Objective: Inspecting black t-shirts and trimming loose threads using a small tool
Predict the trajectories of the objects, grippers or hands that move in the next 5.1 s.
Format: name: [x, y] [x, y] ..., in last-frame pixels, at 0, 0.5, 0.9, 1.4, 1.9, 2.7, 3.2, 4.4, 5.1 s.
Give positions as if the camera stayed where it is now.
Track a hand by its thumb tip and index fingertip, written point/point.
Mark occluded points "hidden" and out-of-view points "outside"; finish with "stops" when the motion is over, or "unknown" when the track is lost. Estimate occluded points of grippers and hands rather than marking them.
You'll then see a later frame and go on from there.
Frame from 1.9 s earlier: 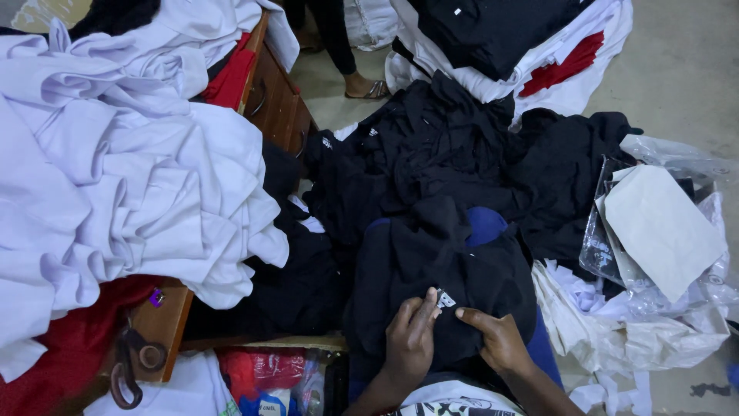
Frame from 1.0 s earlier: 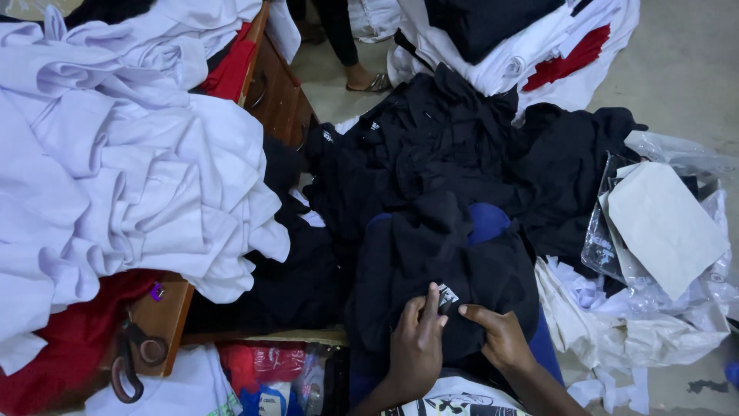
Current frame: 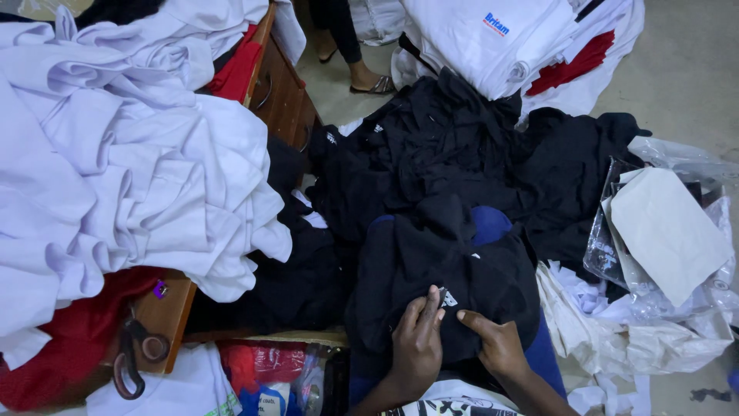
small purple thread snips: [438, 305] [435, 307] [415, 312] [404, 311] [421, 312] [446, 314] [443, 312] [442, 312] [434, 307]
left hand: [441, 314]/[436, 287] [436, 314]/[435, 288] [430, 307]/[417, 280] [419, 302]/[418, 285] [452, 357]/[482, 338] [451, 320]/[448, 290] [446, 315]/[446, 292] [443, 313]/[448, 290] [437, 311]/[441, 288]
right hand: [484, 344]/[461, 317] [470, 332]/[458, 314] [444, 345]/[479, 355] [474, 331]/[475, 325] [495, 270]/[482, 261] [475, 289]/[463, 278] [474, 291]/[463, 279] [472, 294]/[457, 287] [483, 297]/[474, 296]

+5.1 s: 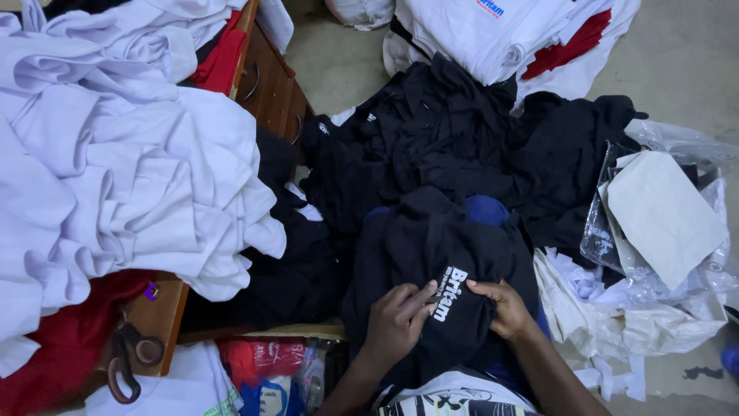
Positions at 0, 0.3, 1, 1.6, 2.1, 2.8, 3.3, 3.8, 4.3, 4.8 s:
right hand: [476, 288]/[468, 288] [477, 292]/[469, 289] [476, 295]/[466, 295] [468, 322]/[466, 296] [473, 299]/[465, 302] [472, 309]/[462, 302] [475, 297]/[464, 286] [484, 283]/[472, 284] [480, 284]/[464, 288] [478, 288]/[463, 289]

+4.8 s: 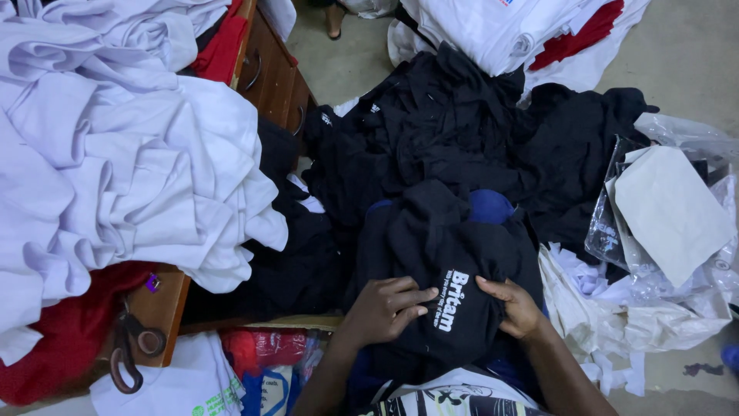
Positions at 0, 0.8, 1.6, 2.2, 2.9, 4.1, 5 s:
small purple thread snips: [418, 305] [422, 303] [401, 298] [361, 299] [401, 332] [422, 327] [422, 311]
left hand: [423, 309]/[434, 293] [425, 304]/[437, 292] [429, 312]/[424, 270] [389, 296]/[387, 289] [421, 317]/[421, 321] [442, 325]/[437, 320] [437, 320]/[439, 293]
right hand: [481, 283]/[465, 283] [482, 281]/[465, 289] [483, 282]/[466, 271] [448, 324]/[444, 310] [484, 306]/[477, 336] [478, 307]/[462, 294] [482, 305]/[467, 289]

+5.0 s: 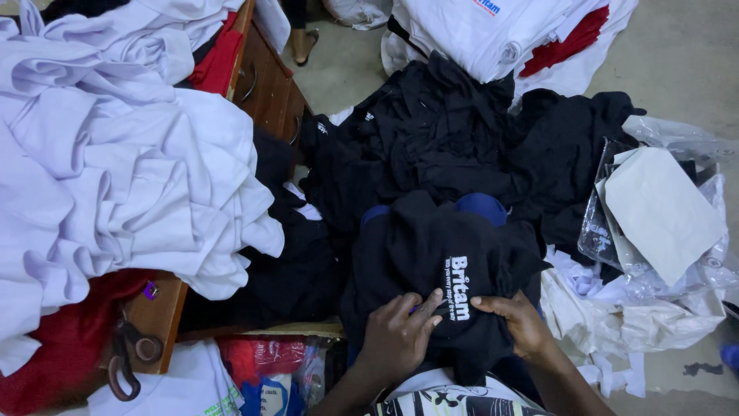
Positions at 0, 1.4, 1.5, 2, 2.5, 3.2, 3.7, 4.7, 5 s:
small purple thread snips: [420, 310] [426, 317] [426, 316] [429, 317] [421, 331] [423, 332] [422, 332] [429, 326] [428, 324]
left hand: [436, 318]/[437, 292] [437, 317]/[441, 299] [437, 317]/[440, 298] [436, 314]/[441, 299] [435, 331]/[436, 305] [436, 332]/[440, 310] [437, 334]/[442, 312] [437, 327]/[439, 310] [432, 325]/[437, 307]
right hand: [480, 304]/[464, 289] [478, 310]/[466, 292] [478, 310]/[465, 300] [479, 311]/[465, 295] [484, 316]/[471, 303] [481, 320]/[470, 305] [485, 321]/[471, 308] [478, 326]/[470, 308] [490, 313]/[471, 307]

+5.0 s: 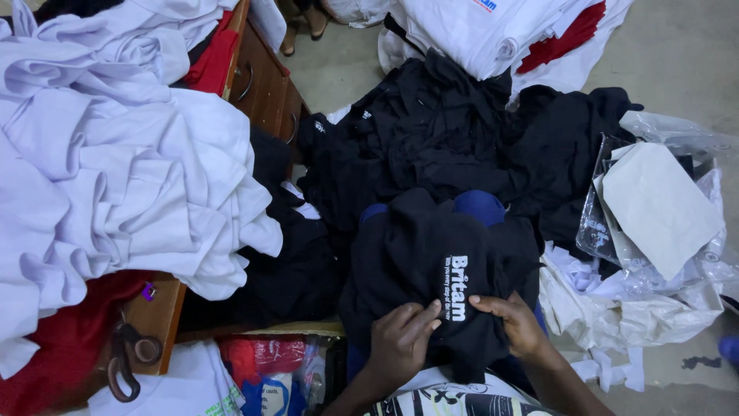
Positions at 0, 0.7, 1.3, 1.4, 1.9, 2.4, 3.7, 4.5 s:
small purple thread snips: [428, 322] [434, 315] [438, 308] [443, 306] [445, 309] [439, 307] [443, 307] [435, 301]
left hand: [433, 323]/[438, 305] [402, 273]/[390, 240] [444, 314]/[438, 276] [442, 316]/[443, 280] [448, 317]/[445, 286] [446, 313]/[438, 285] [445, 311]/[444, 289] [443, 302]/[435, 280]
right hand: [490, 311]/[471, 305] [465, 331]/[453, 319] [470, 303]/[457, 289] [469, 306]/[453, 309] [472, 309]/[460, 308] [470, 309]/[458, 312] [471, 315]/[462, 316] [472, 328]/[469, 298]

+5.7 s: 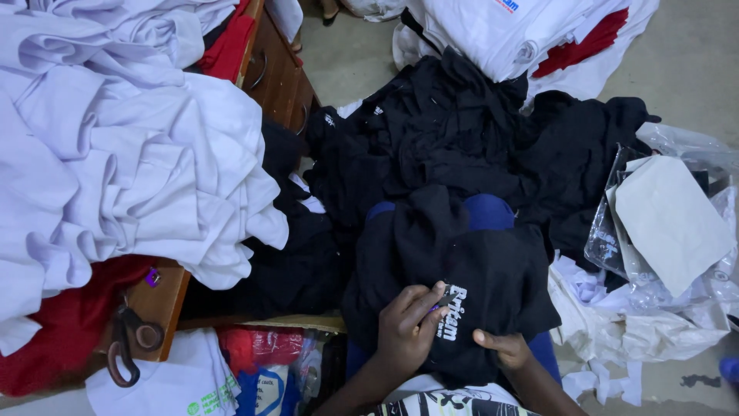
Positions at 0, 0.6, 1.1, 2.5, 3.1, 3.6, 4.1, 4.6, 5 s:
small purple thread snips: [439, 305] [425, 304] [422, 303] [423, 307] [419, 302] [419, 313] [420, 314] [420, 312] [426, 306]
left hand: [447, 310]/[443, 285] [435, 306]/[439, 285] [433, 309]/[438, 288] [437, 311]/[441, 288] [430, 305]/[434, 287] [432, 315]/[438, 293] stops
right hand: [476, 337]/[469, 311] [482, 335]/[471, 310] [483, 336]/[475, 304] [480, 335]/[474, 308] [482, 338]/[475, 330] [483, 334]/[478, 304] [482, 338]/[477, 303] [484, 335]/[479, 313] [480, 344]/[475, 337]

